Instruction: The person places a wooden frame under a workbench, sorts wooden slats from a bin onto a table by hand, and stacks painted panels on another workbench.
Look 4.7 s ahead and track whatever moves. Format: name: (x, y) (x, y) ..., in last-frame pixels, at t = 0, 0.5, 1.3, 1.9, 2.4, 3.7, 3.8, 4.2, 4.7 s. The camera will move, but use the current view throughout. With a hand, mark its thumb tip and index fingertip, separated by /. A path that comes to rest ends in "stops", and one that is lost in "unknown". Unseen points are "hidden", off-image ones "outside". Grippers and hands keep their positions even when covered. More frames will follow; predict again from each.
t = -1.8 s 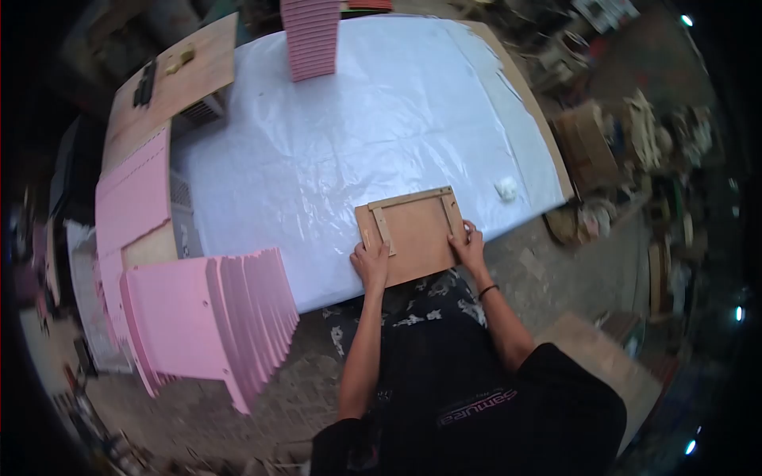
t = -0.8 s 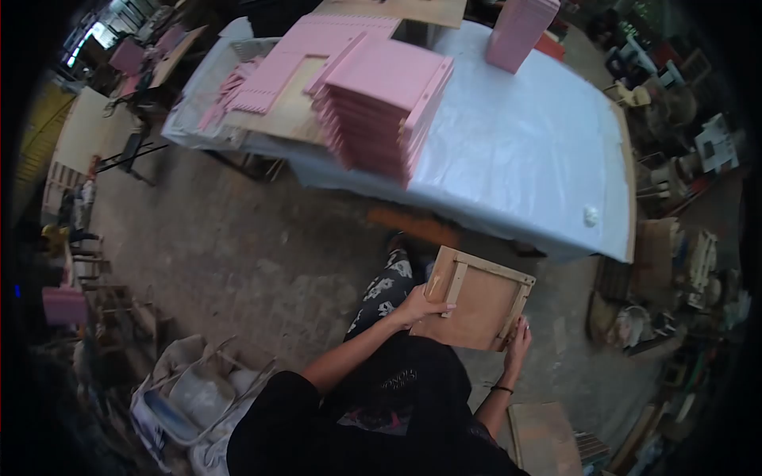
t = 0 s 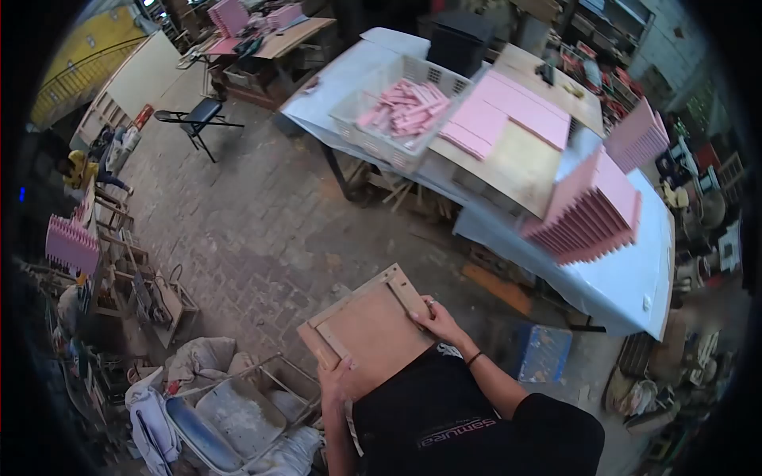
wooden frame board: (369, 332) (255, 209) (174, 122) (196, 87) (243, 74) (262, 75) stops
left hand: (349, 358)/(338, 347) (240, 233)/(236, 232) (163, 133)/(164, 136) (187, 92)/(189, 97) (235, 74)/(238, 78) (258, 70)/(255, 75) (258, 69)/(255, 75) (262, 69)/(261, 73) (266, 70)/(266, 72)
right hand: (414, 315)/(415, 304) (285, 184)/(290, 177) (197, 109)/(200, 113) (197, 87)/(203, 88) (243, 75)/(252, 75) (276, 66)/(282, 67) (274, 66)/(280, 67) (267, 66)/(272, 66) (263, 65)/(269, 65)

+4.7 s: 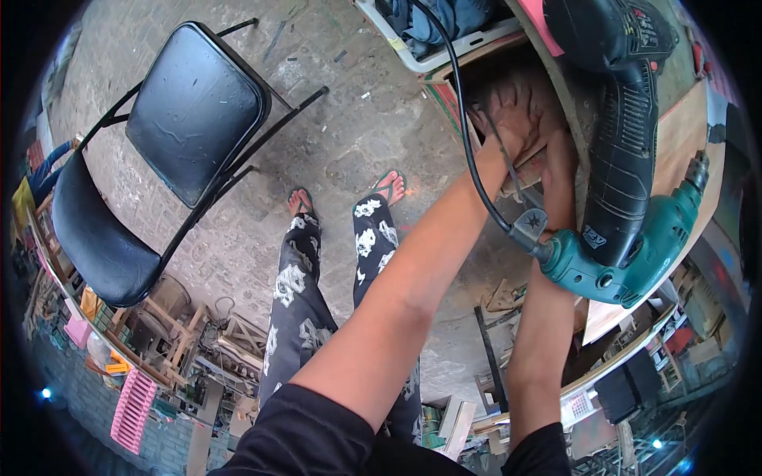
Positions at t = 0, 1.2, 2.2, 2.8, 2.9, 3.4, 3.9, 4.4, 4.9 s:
left hand: (537, 113)/(520, 82) (525, 98)/(517, 82) (288, 312)/(288, 302) (456, 445)/(457, 440) (473, 449)/(474, 445) (531, 449)/(534, 449) (525, 447)/(530, 445) (521, 447)/(526, 445) (518, 454)/(523, 452)
right hand: (553, 116)/(563, 112) (469, 268)/(487, 255) (325, 392)/(324, 383) (382, 416)/(377, 413) (413, 421)/(406, 419) (534, 447)/(534, 445) (558, 415)/(563, 414) (560, 400)/(562, 399) (560, 404)/(564, 401)

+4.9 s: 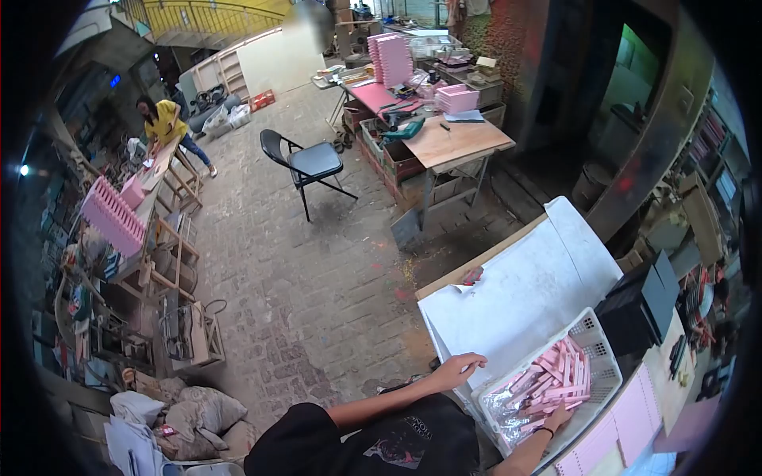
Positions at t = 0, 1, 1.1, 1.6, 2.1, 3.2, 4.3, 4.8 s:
pink wooden slat: hidden (518, 338) (515, 337) (464, 326) (468, 320) stops
pink wooden slat: hidden (513, 380) (513, 382) (509, 387) (491, 374) (467, 322) stops
pink wooden slat: hidden (531, 368) (532, 369) (527, 376) (505, 365) (496, 336) (498, 348) (498, 348)
left hand: (476, 365)/(485, 361) (519, 344)/(529, 339) (515, 341)/(526, 335) (466, 331)/(462, 324) (503, 348)/(506, 353) (455, 333)/(461, 320) stops
right hand: (564, 400)/(572, 403) (523, 368)/(531, 359) (524, 369)/(532, 360) (523, 372)/(522, 370) (503, 362)/(502, 359) (497, 330)/(490, 328) (540, 360)/(543, 355) (537, 373)/(540, 374)

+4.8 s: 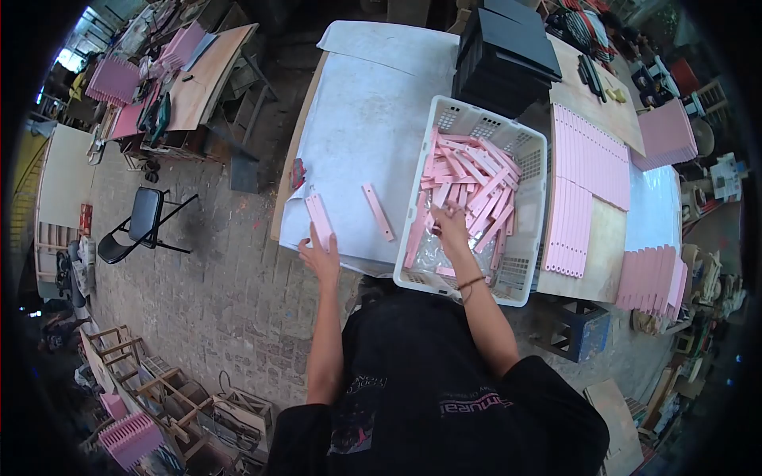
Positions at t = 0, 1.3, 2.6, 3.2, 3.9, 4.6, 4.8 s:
pink wooden slat: (439, 202) (309, 225) stops
pink wooden slat: (417, 236) (415, 228) (410, 251) (374, 216) (378, 210) stops
pink wooden slat: (413, 243) (415, 242) (416, 268) (449, 262) (412, 247) (371, 208) (375, 209)
left hand: (329, 237)/(314, 226) (308, 231)/(298, 223) (409, 225)/(417, 215) (362, 198)/(358, 198) (412, 243)/(417, 233) (369, 201)/(369, 199) (371, 204)/(364, 193)
right hand: (432, 207)/(441, 201) (423, 222)/(430, 218) (416, 253)/(414, 223) (452, 235)/(454, 215) (431, 206)/(422, 199) (454, 221)/(450, 212) (461, 227)/(458, 219)

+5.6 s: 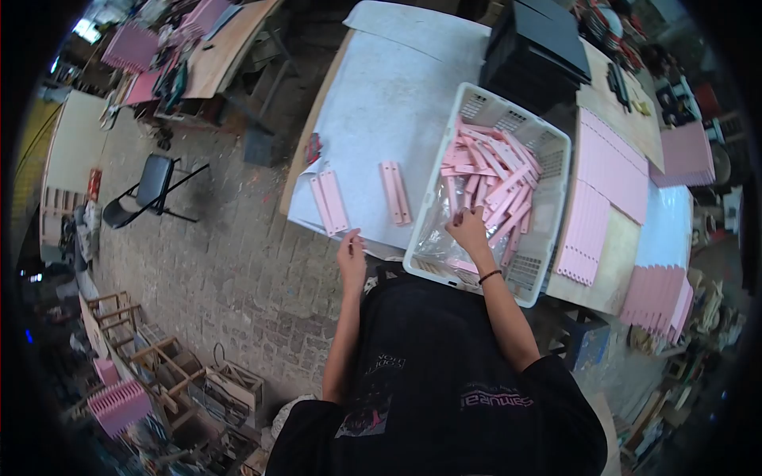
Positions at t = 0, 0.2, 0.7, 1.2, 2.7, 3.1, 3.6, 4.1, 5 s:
pair of pink wooden slats: (452, 196) (461, 202) (475, 201) (498, 208) (424, 208) (388, 196) stops
pink wooden slat: (468, 267) (468, 267) (468, 267) (468, 267) (468, 267) (468, 267) (468, 267) (468, 266) (324, 199)
left hand: (357, 239)/(361, 231) (379, 225)/(383, 214) (456, 246)/(465, 218) (433, 248)/(430, 240) (420, 209)/(424, 196) (388, 191)/(390, 184) (397, 192)/(384, 184) (377, 199)/(369, 193) (323, 196)/(315, 186)
right hand: (450, 226)/(460, 223) (470, 234)/(478, 230) (488, 224)/(487, 221) (517, 224)/(509, 221) (441, 240)/(452, 238) (462, 228)/(462, 221) (499, 239)/(502, 233) (477, 268)/(478, 262) (501, 190)/(525, 193)

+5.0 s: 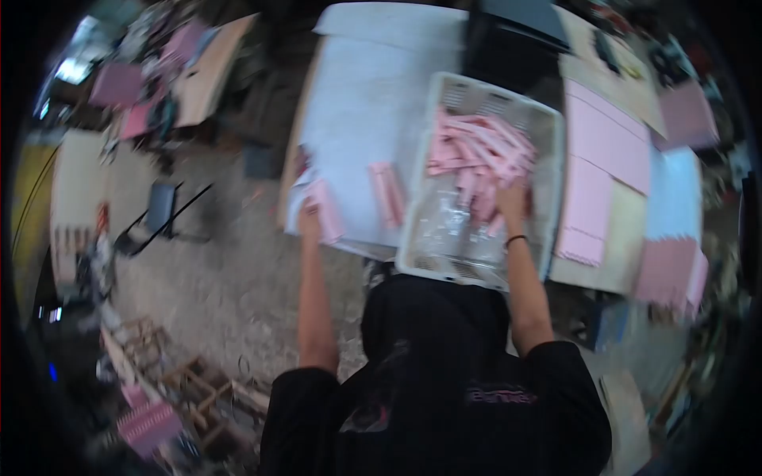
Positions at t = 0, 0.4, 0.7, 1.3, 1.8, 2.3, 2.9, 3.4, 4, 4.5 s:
pink wooden slat: hidden (503, 183) (501, 193) (418, 226) (422, 233) (410, 231) (319, 215) stops
pink wooden slat: hidden hidden (495, 214) (444, 213) (431, 228) (418, 225) (327, 212) stops
pink wooden slat: hidden hidden hidden hidden hidden hidden hidden hidden (494, 186) (451, 228)
left hand: (317, 205)/(308, 195) (313, 211)/(305, 204) (322, 207)/(319, 199) (401, 205)/(413, 193) (415, 213)/(420, 198) (407, 210)/(400, 200) (322, 201)/(314, 197) (326, 194)/(300, 189) (354, 234)/(346, 224) (444, 216)/(452, 203)
right hand: (494, 177)/(519, 177) (499, 188)/(513, 181) (489, 207)/(498, 194) (451, 222)/(442, 230) (441, 227)/(432, 239) (434, 235)/(424, 239) (455, 222)/(447, 215) (499, 186)/(514, 178) (497, 208)/(500, 208) (482, 227)/(471, 219)

